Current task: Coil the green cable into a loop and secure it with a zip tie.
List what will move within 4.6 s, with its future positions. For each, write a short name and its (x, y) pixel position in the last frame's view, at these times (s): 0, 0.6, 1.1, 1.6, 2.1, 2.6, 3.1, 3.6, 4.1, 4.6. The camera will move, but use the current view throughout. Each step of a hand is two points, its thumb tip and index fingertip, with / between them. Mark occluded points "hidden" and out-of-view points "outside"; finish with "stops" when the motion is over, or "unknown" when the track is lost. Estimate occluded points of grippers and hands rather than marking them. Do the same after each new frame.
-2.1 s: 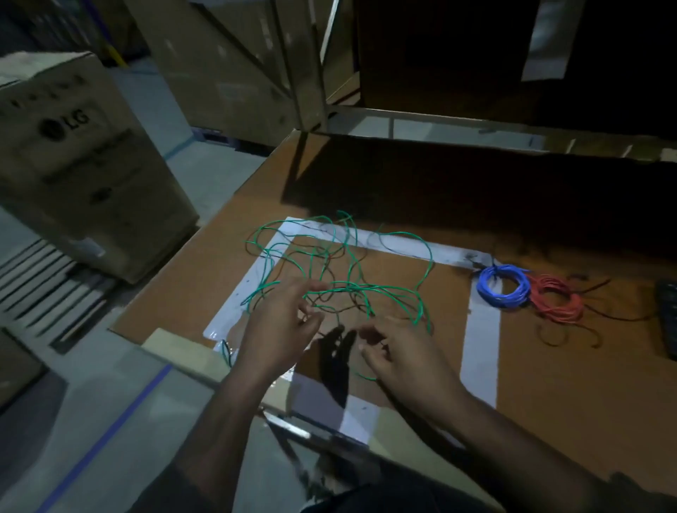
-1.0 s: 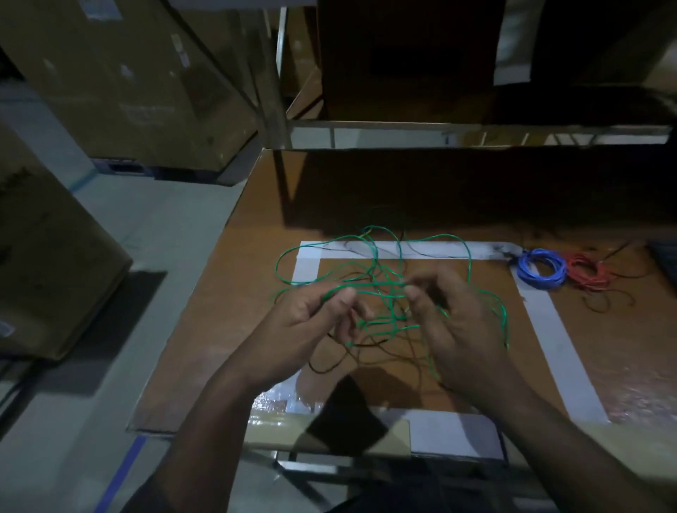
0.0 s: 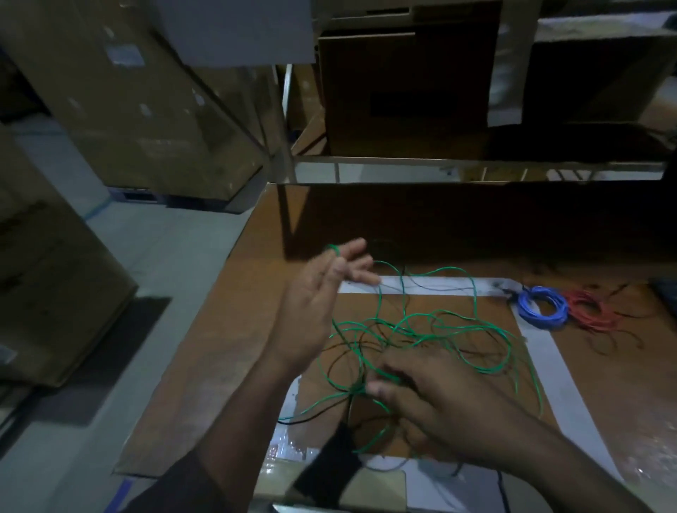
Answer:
green cable: (360, 333) (404, 281) (432, 301) (389, 258) (366, 256) (355, 239) (364, 243) (403, 275) (384, 237) (381, 235)
green cable with yellow tie: (423, 323) (423, 323) (423, 323) (423, 323) (423, 323) (423, 323) (423, 323) (423, 323) (402, 317) (423, 300)
left hand: (339, 255)/(367, 251) (368, 255)/(383, 269) (390, 278)/(406, 299) (359, 238)/(393, 236) (375, 258)/(392, 280) (331, 218)/(338, 220) (383, 246)/(390, 269) (390, 250)/(392, 275) (361, 212)/(366, 234) (353, 216)/(361, 229)
right hand: (369, 376)/(389, 387) (428, 276)/(426, 310) (471, 296)/(464, 322) (430, 275)/(430, 310) (403, 307)/(400, 330) (394, 298)/(414, 320) (404, 300)/(396, 301) (412, 306)/(419, 307) (465, 271)/(442, 291) (497, 263)/(487, 274)

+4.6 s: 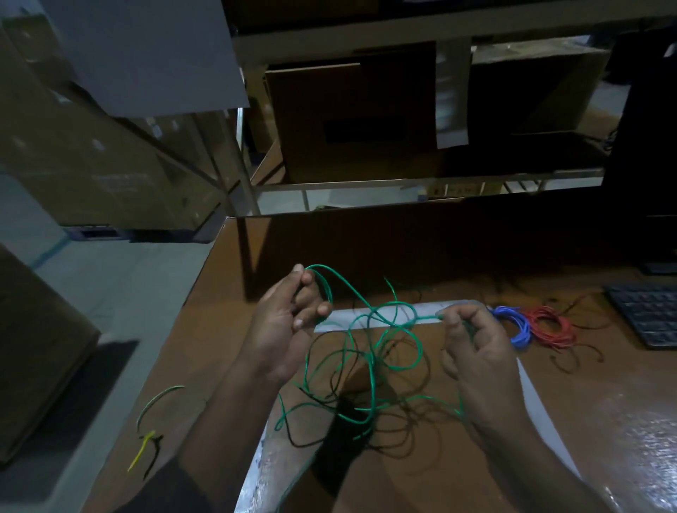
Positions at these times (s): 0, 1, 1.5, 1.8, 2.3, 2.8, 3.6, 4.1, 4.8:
green cable: (328, 283) (309, 261) (341, 272) (268, 248) (211, 222) (332, 260) (281, 281) (296, 267) (325, 241)
green cable with yellow tie: (376, 354) (353, 346) (345, 375) (349, 346) (337, 368) (320, 401) (361, 351) (356, 368) (346, 405)
left hand: (300, 263)/(308, 278) (278, 237)/(283, 260) (313, 246)/(316, 273) (229, 225)/(236, 246) (174, 200)/(180, 220) (305, 234)/(309, 264) (247, 254)/(243, 264) unknown
right hand: (447, 306)/(439, 317) (461, 368)/(454, 354) (398, 313)/(377, 289) (441, 336)/(435, 344) unknown

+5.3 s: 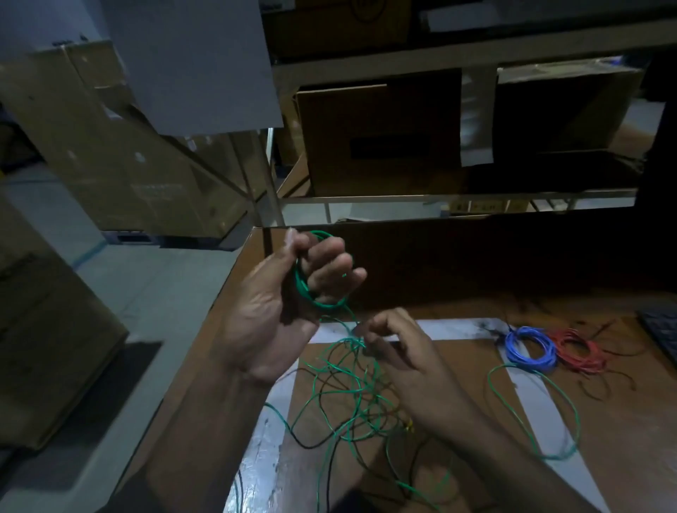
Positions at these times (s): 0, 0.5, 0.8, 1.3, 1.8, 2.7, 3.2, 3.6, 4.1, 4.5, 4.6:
green cable: (319, 277) (328, 272) (304, 277) (346, 295) (259, 258) (305, 290) (273, 263) (299, 276) (323, 292) (268, 273) (260, 264)
left hand: (294, 240)/(318, 253) (292, 245)/(308, 247) (283, 239)/(297, 250) (336, 285)/(360, 314) (228, 219)/(245, 225) (281, 258)/(297, 281) (249, 226)/(267, 230) (310, 275)/(339, 275) (305, 270)/(349, 270) (260, 252)/(283, 225) (271, 259)/(294, 239)
right hand: (365, 326)/(355, 328) (351, 323)/(344, 337) (352, 343)/(355, 349) (364, 279)/(359, 288) (329, 322)/(334, 344) (366, 284)/(366, 297) (351, 325)/(349, 328) (345, 321)/(349, 339) (366, 273)/(373, 304) (326, 376)/(332, 392) (315, 382)/(318, 396)

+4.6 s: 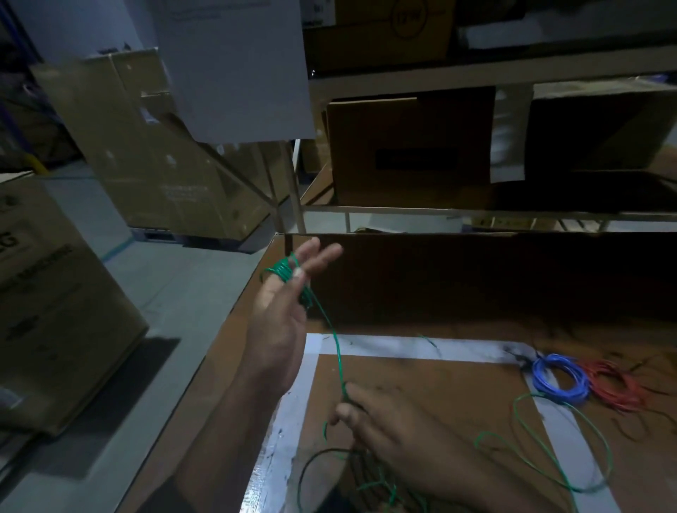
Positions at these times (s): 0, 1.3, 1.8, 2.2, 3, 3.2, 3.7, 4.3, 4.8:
green cable: (288, 275) (301, 283) (358, 316) (293, 277) (352, 315) (354, 313) (359, 321) (367, 329) (384, 331)
left hand: (298, 270)/(321, 250) (313, 280)/(340, 276) (365, 312)/(388, 343) (275, 246)/(293, 252) (354, 307)/(372, 331) (351, 302)/(372, 321) (360, 315)/(371, 334) (348, 297)/(355, 345) (358, 299)/(376, 341)
right hand: (337, 399)/(338, 414) (356, 387)/(365, 409) (396, 287)/(418, 303) (372, 352)/(374, 368) (408, 282)/(410, 312) (386, 322)/(380, 352) (403, 308)/(393, 259) (397, 321)/(366, 302) (409, 319)/(382, 303)

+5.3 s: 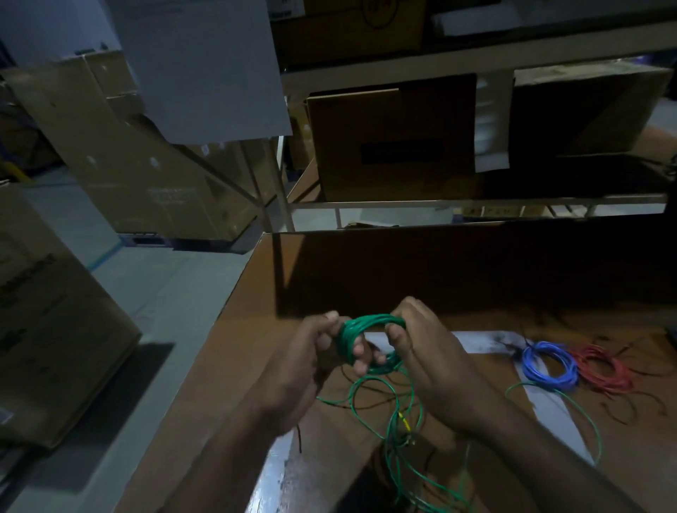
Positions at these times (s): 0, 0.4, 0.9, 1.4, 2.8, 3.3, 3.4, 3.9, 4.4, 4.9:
green cable: (370, 341) (379, 353) (376, 356) (387, 355) (438, 361) (499, 348) (510, 348) (551, 359) (594, 401) (586, 426)
left hand: (333, 300)/(362, 348) (366, 315)/(372, 358) (370, 318)/(387, 362) (372, 320)/(368, 356) (435, 326)/(446, 344) (489, 327)/(510, 352) (503, 330)/(525, 358) (541, 341)/(574, 376) (560, 361)/(583, 397) (564, 388)/(577, 411)
right hand: (387, 317)/(389, 336) (375, 331)/(382, 345) (385, 322)/(386, 345) (410, 314)/(389, 318) (455, 348)/(441, 348) (506, 362)/(498, 350) (520, 363)/(511, 351) (553, 367)/(554, 386) (635, 375)/(600, 370) (623, 383)/(573, 398)

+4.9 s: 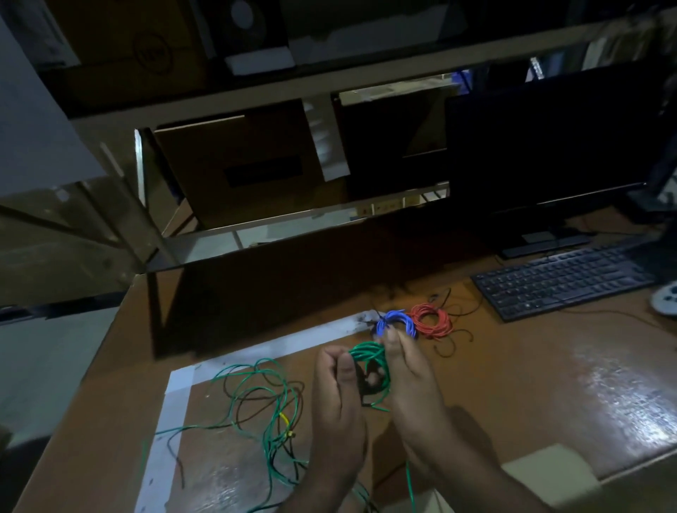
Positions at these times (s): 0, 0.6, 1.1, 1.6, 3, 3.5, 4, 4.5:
green cable: (369, 368) (358, 378) (368, 402) (430, 359) (422, 346) (433, 364) (432, 363) (423, 359)
left hand: (345, 344)/(363, 359) (334, 357)/(351, 372) unknown
right hand: (389, 328)/(366, 349) (360, 380)/(367, 338) (394, 396)/(369, 364) (439, 330)/(428, 326) (423, 341)/(417, 338) (442, 347)/(440, 339) (464, 325)/(466, 323) (479, 334)/(479, 340)

